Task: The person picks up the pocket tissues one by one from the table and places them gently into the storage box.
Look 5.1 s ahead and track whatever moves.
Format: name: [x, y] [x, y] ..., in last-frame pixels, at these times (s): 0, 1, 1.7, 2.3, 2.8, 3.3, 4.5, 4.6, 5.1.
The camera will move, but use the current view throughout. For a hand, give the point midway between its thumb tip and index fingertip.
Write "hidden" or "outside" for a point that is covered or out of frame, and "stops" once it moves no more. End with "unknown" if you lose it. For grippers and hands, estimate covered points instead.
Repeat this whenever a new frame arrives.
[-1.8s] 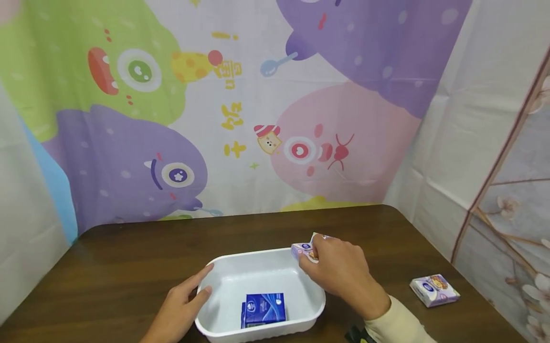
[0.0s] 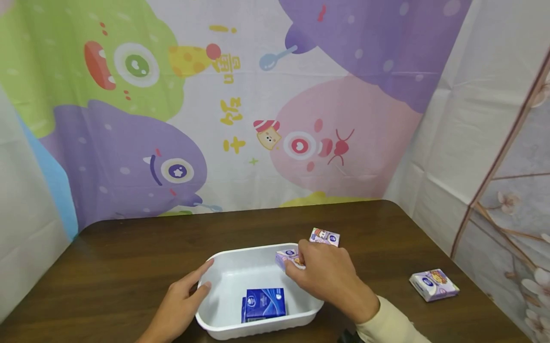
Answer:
lilac cartoon pocket tissue pack: [289, 256] [285, 257] [282, 258] [278, 262] [274, 266] stops
right hand: [291, 259] [288, 258] [283, 258] [279, 259] [275, 264] stops

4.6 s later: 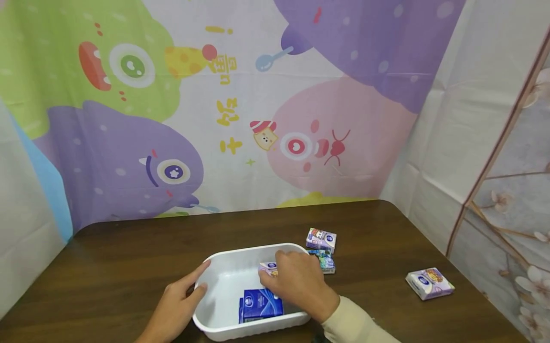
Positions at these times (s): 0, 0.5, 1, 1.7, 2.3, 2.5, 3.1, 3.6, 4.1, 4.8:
right hand: [270, 267] [270, 266] [273, 265] [282, 256] [311, 258] [322, 259] [342, 257] [361, 257] [373, 257] [386, 262]

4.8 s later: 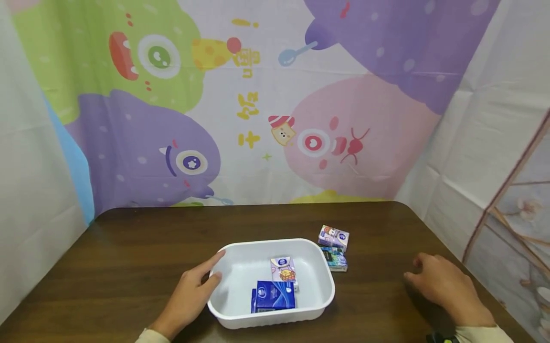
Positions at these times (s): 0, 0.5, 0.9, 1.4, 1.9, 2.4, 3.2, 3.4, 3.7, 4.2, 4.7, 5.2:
lilac cartoon pocket tissue pack: hidden hidden hidden hidden hidden [420, 272] [413, 269] [414, 269] [414, 269] [413, 272] [410, 272] [406, 270]

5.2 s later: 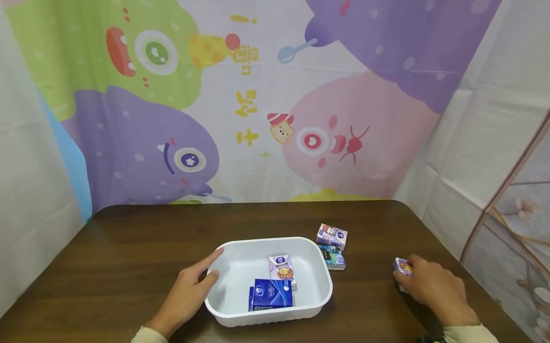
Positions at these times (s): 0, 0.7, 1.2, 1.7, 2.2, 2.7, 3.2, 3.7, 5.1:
lilac cartoon pocket tissue pack: [404, 270] [398, 268] [389, 267] [380, 265] [367, 261] [358, 257] [344, 248] [334, 246] [296, 249]
right hand: [391, 261] [387, 259] [377, 257] [370, 257] [357, 254] [348, 249] [334, 243] [327, 238] [290, 243]

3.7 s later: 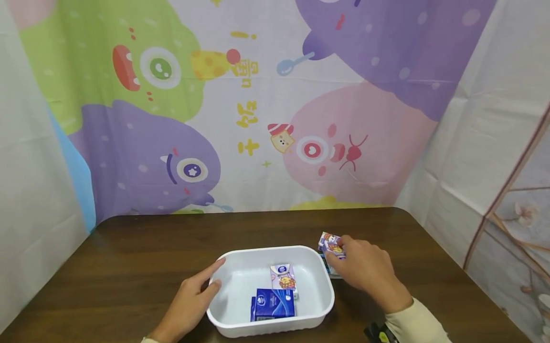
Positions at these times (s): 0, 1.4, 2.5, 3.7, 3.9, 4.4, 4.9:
lilac cartoon pocket tissue pack: [335, 253] [298, 257] [280, 265] stops
right hand: [328, 245] [292, 251] [277, 257] [280, 262] stops

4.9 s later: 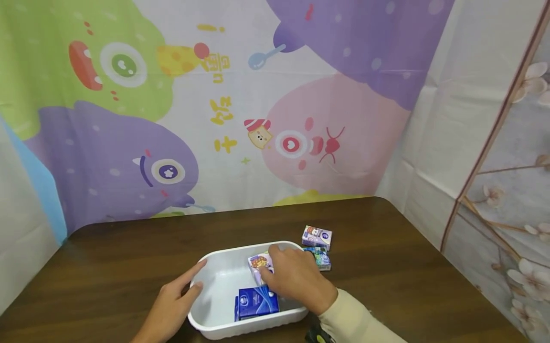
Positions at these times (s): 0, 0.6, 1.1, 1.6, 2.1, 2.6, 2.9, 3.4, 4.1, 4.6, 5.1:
right hand: [265, 259] [266, 259] [275, 246] [296, 241] [308, 240] [311, 239] [313, 239] [314, 238] [321, 237] [325, 237] [329, 236]

